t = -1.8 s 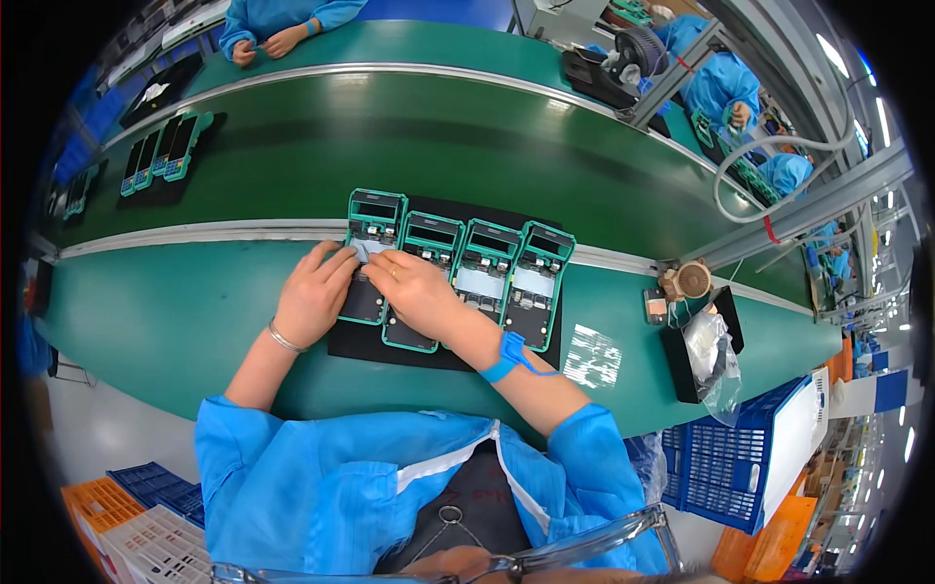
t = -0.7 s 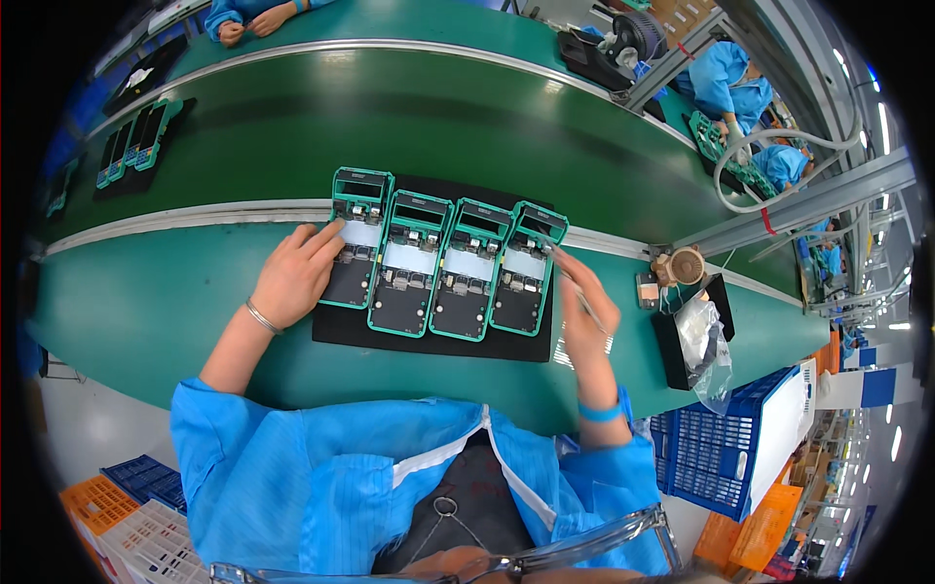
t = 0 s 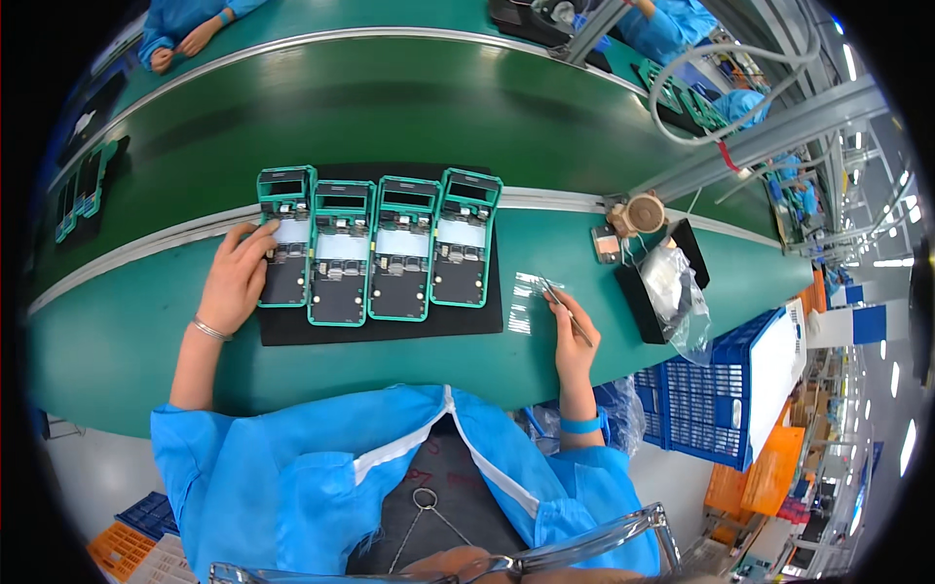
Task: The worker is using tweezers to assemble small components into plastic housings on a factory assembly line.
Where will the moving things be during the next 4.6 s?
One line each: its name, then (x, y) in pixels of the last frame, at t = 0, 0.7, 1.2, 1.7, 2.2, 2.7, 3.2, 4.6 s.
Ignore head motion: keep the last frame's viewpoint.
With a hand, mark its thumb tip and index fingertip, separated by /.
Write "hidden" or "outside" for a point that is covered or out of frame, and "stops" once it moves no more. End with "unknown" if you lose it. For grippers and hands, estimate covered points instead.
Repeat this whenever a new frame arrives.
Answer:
metal tweezers: (564, 308) (559, 312) (581, 279) (576, 275) stops
black mat with four green housings: (380, 254) (358, 115) (341, 63) (341, 63) hidden hidden hidden hidden
left hand: (258, 267)/(268, 243) (333, 164)/(357, 129) (430, 255)/(455, 222) (429, 267)/(453, 235) unknown
right hand: (557, 307)/(554, 290) (551, 308)/(547, 292) (574, 275)/(571, 262) stops

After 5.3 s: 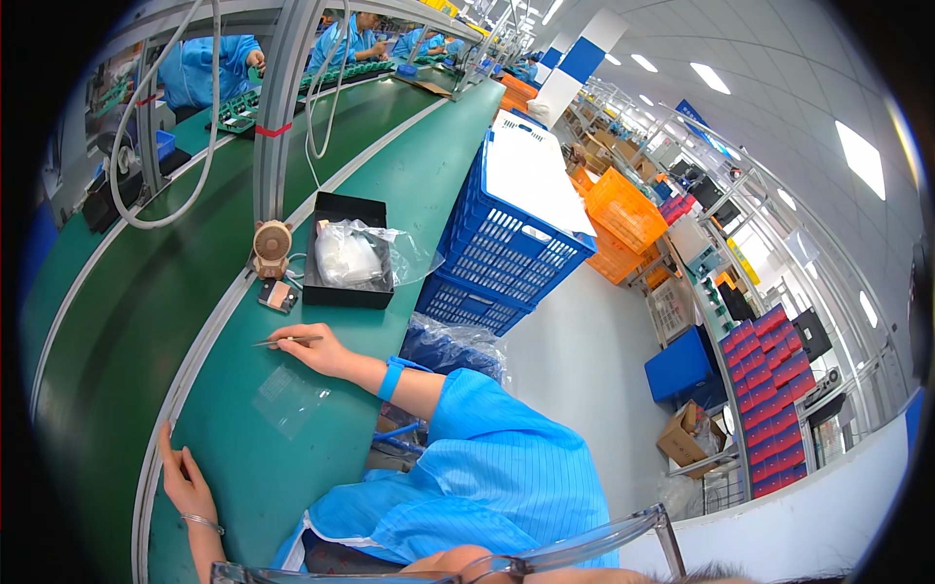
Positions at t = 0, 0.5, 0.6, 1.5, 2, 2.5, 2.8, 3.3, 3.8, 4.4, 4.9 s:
metal tweezers: (288, 340) (287, 340) (288, 340) (289, 341) (288, 341) (286, 341) (283, 338) (339, 341) (339, 346) (363, 351) (348, 359)
left hand: (182, 456)/(160, 424) (179, 459)/(157, 422) (179, 460)/(159, 422) (183, 451)/(177, 432) (182, 450)/(176, 431) (182, 450)/(176, 431) (175, 450)/(171, 432) (174, 454)/(170, 438) (151, 337)/(159, 328) (229, 208)/(231, 221) (220, 201)/(229, 201)

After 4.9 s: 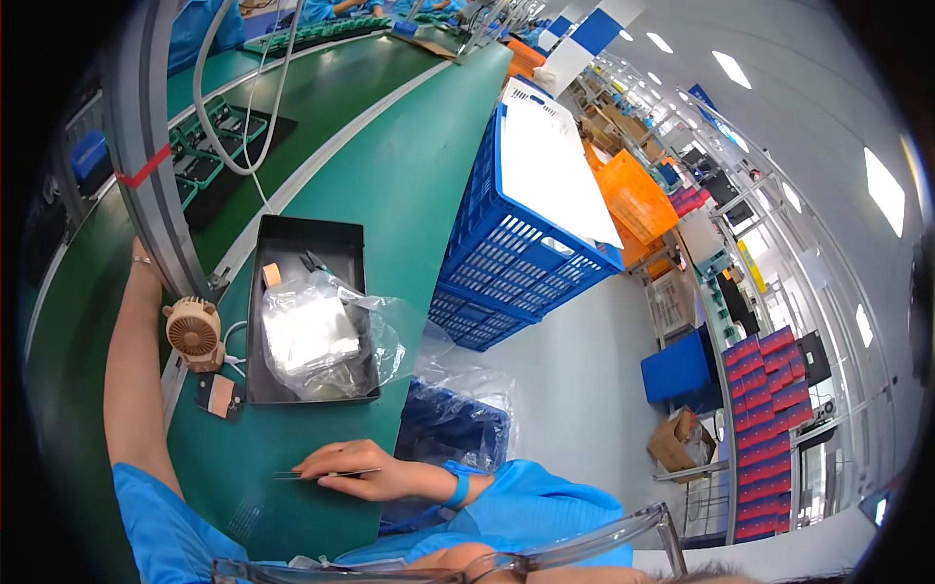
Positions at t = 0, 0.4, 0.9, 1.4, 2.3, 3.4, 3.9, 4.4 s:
metal tweezers: (324, 474) (328, 477) (336, 471) (343, 453) (301, 533) (229, 564) outside outside
black mat with four green housings: (216, 153) (214, 156) (156, 186) (89, 349) outside outside stops
left hand: (155, 215)/(167, 213) (168, 212)/(175, 207) (184, 226)/(179, 218) (95, 429)/(86, 409) unknown
right hand: (324, 481)/(307, 475) (326, 485)/(309, 476) (330, 480)/(313, 473) (331, 456)/(316, 451) (303, 535)/(283, 540) (261, 561)/(240, 572) (242, 580)/outside (244, 581)/outside

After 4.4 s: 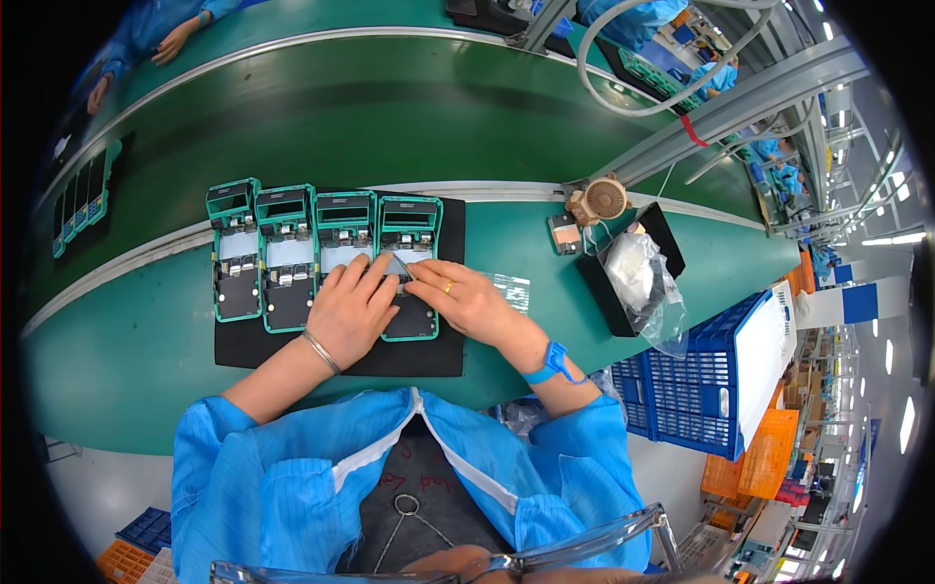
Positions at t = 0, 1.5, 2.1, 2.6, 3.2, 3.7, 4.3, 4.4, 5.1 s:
metal tweezers: (409, 272) (372, 277) (346, 267) (348, 266) (345, 268) (495, 294) (517, 321) (509, 314) (294, 261)
left hand: (390, 310)/(393, 276) (334, 302)/(339, 275) (333, 303)/(335, 275) (332, 303)/(336, 274) (330, 300)/(335, 274) (343, 305)/(352, 276) (460, 377)/(483, 345) (458, 377)/(480, 347) (284, 295)/(281, 269)
right hand: (432, 301)/(413, 283) (398, 312)/(380, 289) (372, 300)/(349, 277) (372, 302)/(350, 276) (371, 301)/(348, 278) (487, 301)/(483, 282) (501, 322)/(496, 306) (499, 317)/(494, 301) (322, 292)/(299, 272)

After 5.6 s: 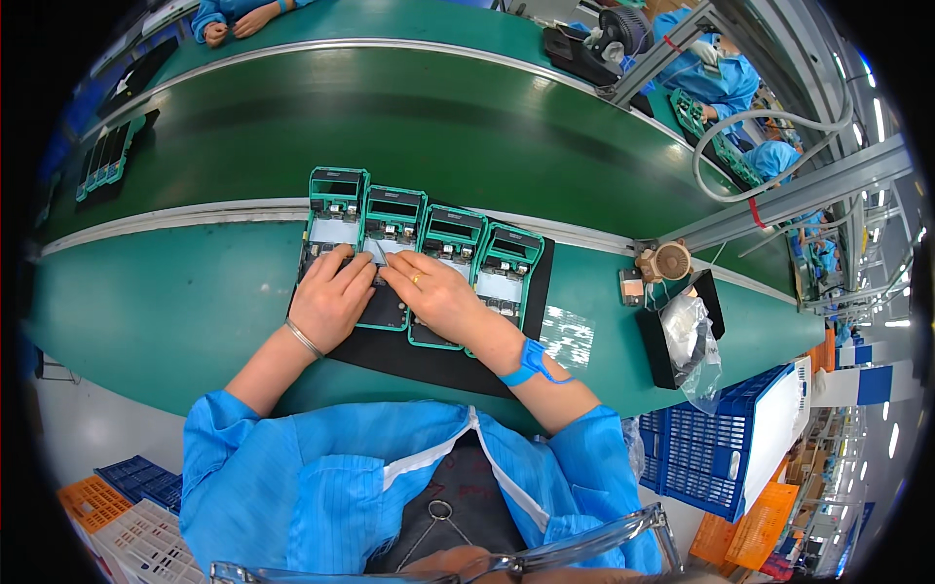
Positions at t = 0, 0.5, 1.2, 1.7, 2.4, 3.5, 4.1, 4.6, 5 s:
metal tweezers: (384, 257) (414, 263) (574, 363) (574, 350) (335, 242) (331, 241) (413, 248) (595, 349) (598, 356)
black mat with four green housings: (421, 279) (421, 279) (421, 279) (421, 279) (421, 279) (421, 279) (421, 279) (420, 287) (402, 127)
left hand: (367, 292)/(372, 265) (370, 286)/(375, 263) (516, 405)/(545, 378) (513, 405)/(542, 380) (315, 269)/(320, 243) (315, 267)/(320, 241) (311, 269)/(321, 243) (416, 391)/(451, 356) (383, 179)/(405, 149)
right hand: (404, 293)/(386, 267) (431, 294)/(417, 271) (568, 367)/(570, 352) (563, 345)/(564, 331) (352, 274)/(333, 253) (348, 273)/(333, 247) (429, 276)/(411, 254) (591, 344)/(591, 329) (593, 349)/(594, 333)

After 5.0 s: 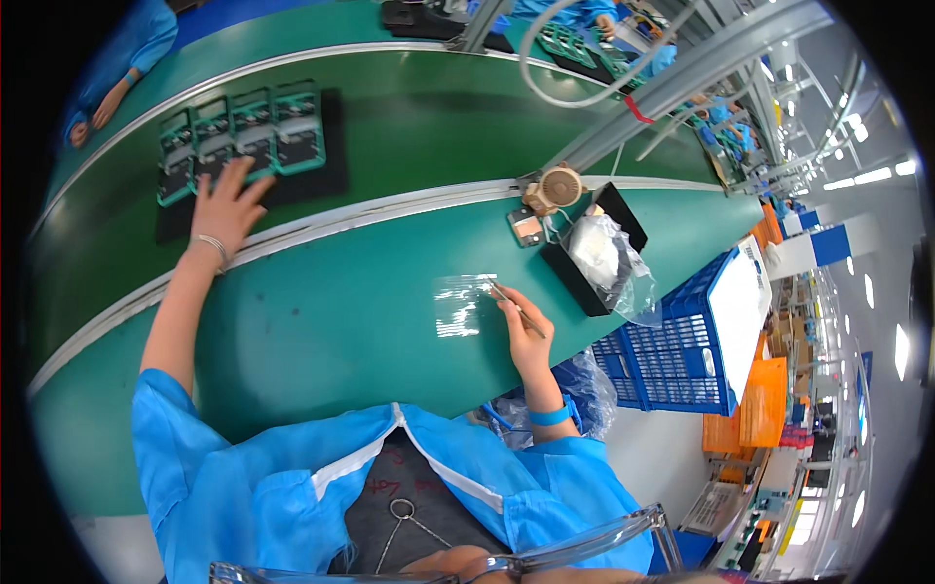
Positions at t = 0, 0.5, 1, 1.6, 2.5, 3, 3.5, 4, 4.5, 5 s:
metal tweezers: (516, 308) (511, 287) (504, 280) (505, 280) (503, 279) (506, 279) (530, 305) (534, 311) (532, 321) (539, 326)
black mat with four green housings: (251, 158) (233, 108) (233, 108) hidden hidden hidden hidden hidden hidden hidden
black mat with four green housings: hidden hidden (656, 145) (656, 145) (656, 145) (656, 145) (656, 145) (656, 145) (624, 110) (604, 96)
left hand: (254, 212)/(264, 176) (336, 321)/(358, 285) (336, 314)/(357, 280) (337, 312)/(356, 280) (318, 291)/(330, 251) (315, 288)/(327, 258) (360, 228)/(368, 209) (483, 115)/(478, 124) (518, 100)/(506, 107) (502, 103)/(497, 108)
right hand: (507, 303)/(504, 287) (501, 283)/(497, 269) (496, 277)/(492, 264) (497, 276)/(492, 265) (498, 277)/(492, 265) (499, 277)/(493, 265) (526, 303)/(521, 290) (527, 309)/(520, 294) (521, 319)/(517, 304) (527, 322)/(525, 306)

